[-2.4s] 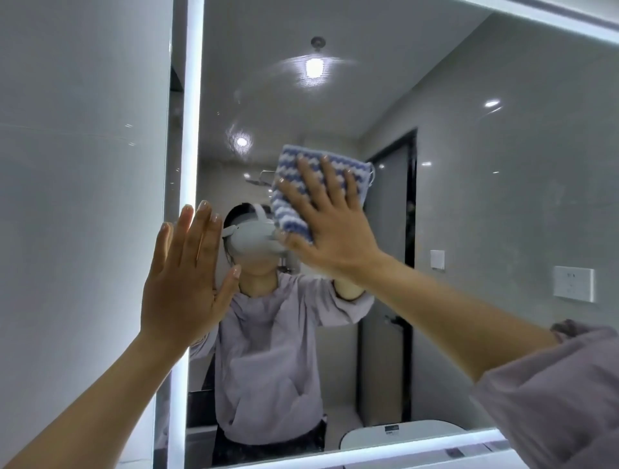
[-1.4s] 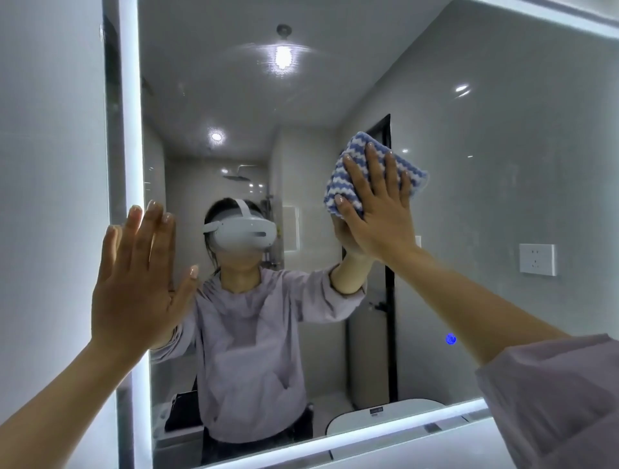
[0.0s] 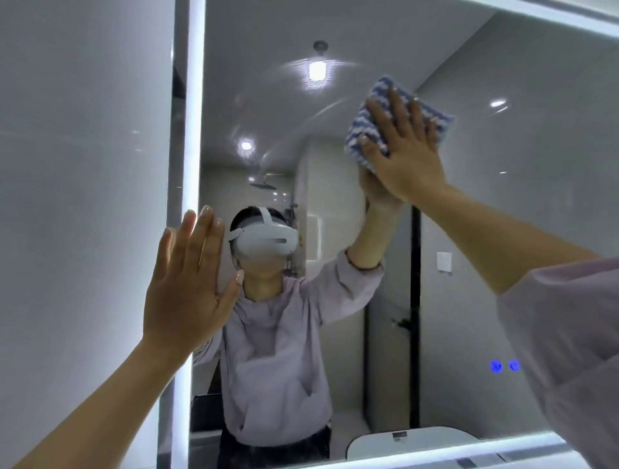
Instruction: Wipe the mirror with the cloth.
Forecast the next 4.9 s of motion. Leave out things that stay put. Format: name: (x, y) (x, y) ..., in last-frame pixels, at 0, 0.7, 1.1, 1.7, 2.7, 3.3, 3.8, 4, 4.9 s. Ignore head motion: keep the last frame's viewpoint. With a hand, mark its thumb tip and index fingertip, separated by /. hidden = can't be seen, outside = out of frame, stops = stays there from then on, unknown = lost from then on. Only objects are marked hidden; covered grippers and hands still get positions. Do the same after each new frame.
blue and white zigzag cloth: (399, 128) (260, 140) (349, 96) (389, 94) (376, 83) (336, 186) (438, 217) (442, 219) (467, 247)
left hand: (238, 267)/(214, 218) (239, 265)/(215, 218) (239, 267)/(215, 219) (241, 273)/(218, 225) (243, 273)/(218, 227) (244, 275)/(217, 229) (243, 276)/(217, 228) (243, 276)/(217, 227) (390, 318)/(340, 260)
right hand: (362, 138)/(375, 98) (231, 170)/(223, 126) (313, 108)/(319, 66) (353, 94)/(371, 60) (342, 84)/(355, 47) (300, 212)/(304, 166) (410, 228)/(421, 190) (414, 228)/(426, 192) (438, 271)/(438, 231)

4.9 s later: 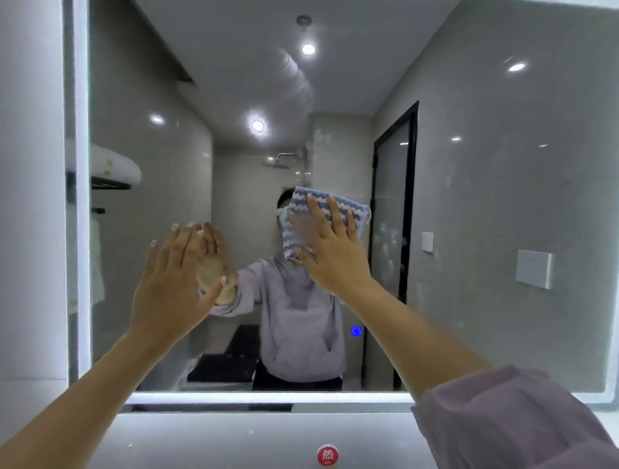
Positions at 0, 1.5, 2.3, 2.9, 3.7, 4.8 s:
blue and white zigzag cloth: (325, 224) (410, 246) (320, 247) (420, 229) (307, 208) (339, 192)
left hand: (226, 280)/(198, 233) (274, 290)/(247, 232) (272, 293)/(247, 233) (274, 292)/(248, 231) (276, 285)/(249, 233) (274, 284)/(249, 233)
right hand: (298, 245)/(296, 209) (380, 259)/(393, 225) (294, 271)/(291, 235) (384, 242)/(404, 209) (281, 233)/(280, 194) (307, 209)/(315, 172)

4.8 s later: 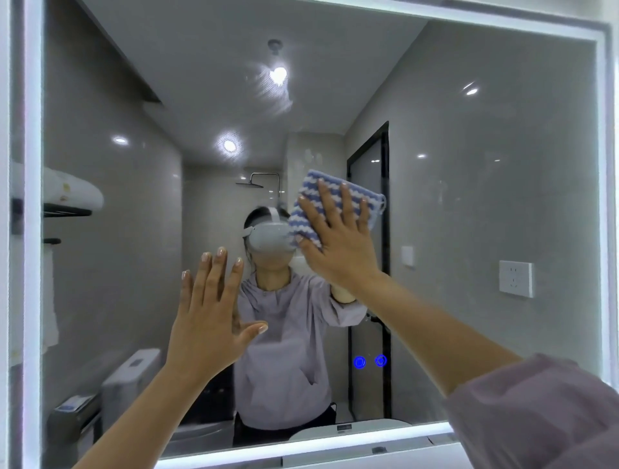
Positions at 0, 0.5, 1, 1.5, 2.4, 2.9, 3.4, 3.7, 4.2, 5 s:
blue and white zigzag cloth: (334, 213) (291, 192) (398, 174) (282, 173) (396, 168) (332, 319) (438, 294) (452, 294) (393, 305) (472, 308)
right hand: (299, 233)/(307, 192) (269, 218)/(259, 184) (369, 179)/(381, 147) (248, 194)/(250, 152) (365, 176)/(381, 143) (307, 345)/(300, 308) (415, 308)/(416, 279) (427, 301)/(436, 276) (363, 323)/(368, 285) (447, 312)/(466, 287)

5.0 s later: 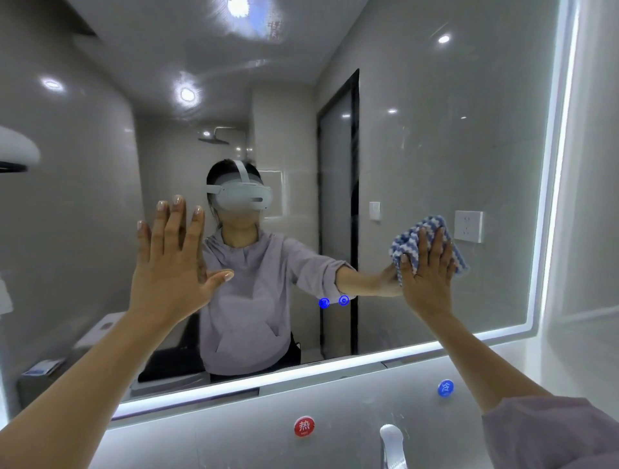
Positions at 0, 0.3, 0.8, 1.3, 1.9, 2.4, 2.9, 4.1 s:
blue and white zigzag cloth: (427, 250) (398, 292) (352, 334) (407, 321) (415, 321) (415, 321) (344, 352) (380, 339)
left hand: (238, 272)/(196, 208) (234, 272)/(195, 207) (231, 272)/(197, 207) (231, 273)/(196, 207) (285, 284)/(261, 232) (325, 280)/(283, 234) (313, 287)/(280, 235) (316, 286)/(281, 234)
right hand: (404, 255)/(423, 232) (377, 296)/(393, 275) (328, 342)/(347, 314) (385, 316)/(415, 295) (395, 324)/(401, 309) (395, 331)/(405, 303) (324, 379)/(324, 341) (362, 367)/(358, 330)

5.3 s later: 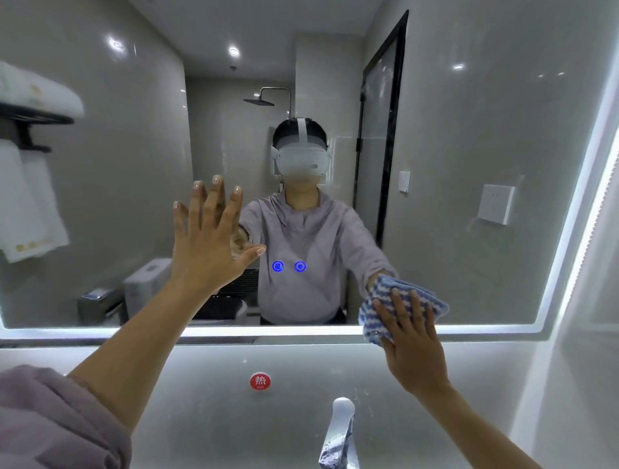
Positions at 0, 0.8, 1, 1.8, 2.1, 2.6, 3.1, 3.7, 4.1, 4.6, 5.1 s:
blue and white zigzag cloth: (400, 310) (337, 308) (398, 310) (403, 289) (366, 271) (484, 273) (426, 274) (430, 270) (484, 279) (407, 319) (475, 321)
left hand: (262, 247)/(236, 191) (273, 248)/(240, 194) (273, 248)/(241, 197) (275, 246)/(241, 197) (271, 246)/(241, 194) (270, 245)/(239, 190) (274, 243)/(239, 196) (273, 242)/(237, 197) (317, 243)/(281, 198) (375, 265)/(340, 211) (374, 262)/(340, 210)
right hand: (382, 327)/(381, 296) (322, 331)/(312, 300) (380, 329)/(374, 299) (376, 306)/(381, 270) (345, 288)/(341, 258) (460, 278)/(478, 251) (402, 284)/(419, 253) (405, 284)/(410, 252) (456, 293)/(479, 259) (384, 345)/(383, 308) (454, 338)/(464, 303)

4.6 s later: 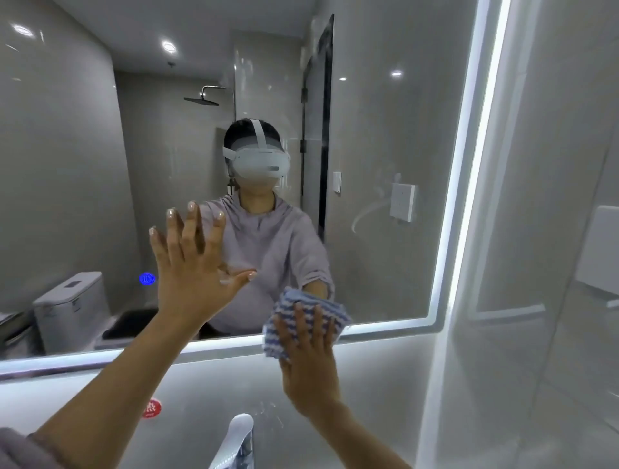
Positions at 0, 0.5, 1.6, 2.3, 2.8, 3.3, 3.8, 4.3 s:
blue and white zigzag cloth: (304, 324) (369, 320) (330, 284) (411, 260) (339, 247) (425, 221) (353, 222) (368, 205)
right hand: (280, 354)/(279, 315) (352, 338)/(358, 303) (310, 306)/(304, 274) (387, 265)/(404, 237) (319, 268)/(313, 236) (410, 227)/(418, 199) (329, 240)/(328, 206) (347, 224)/(346, 190)

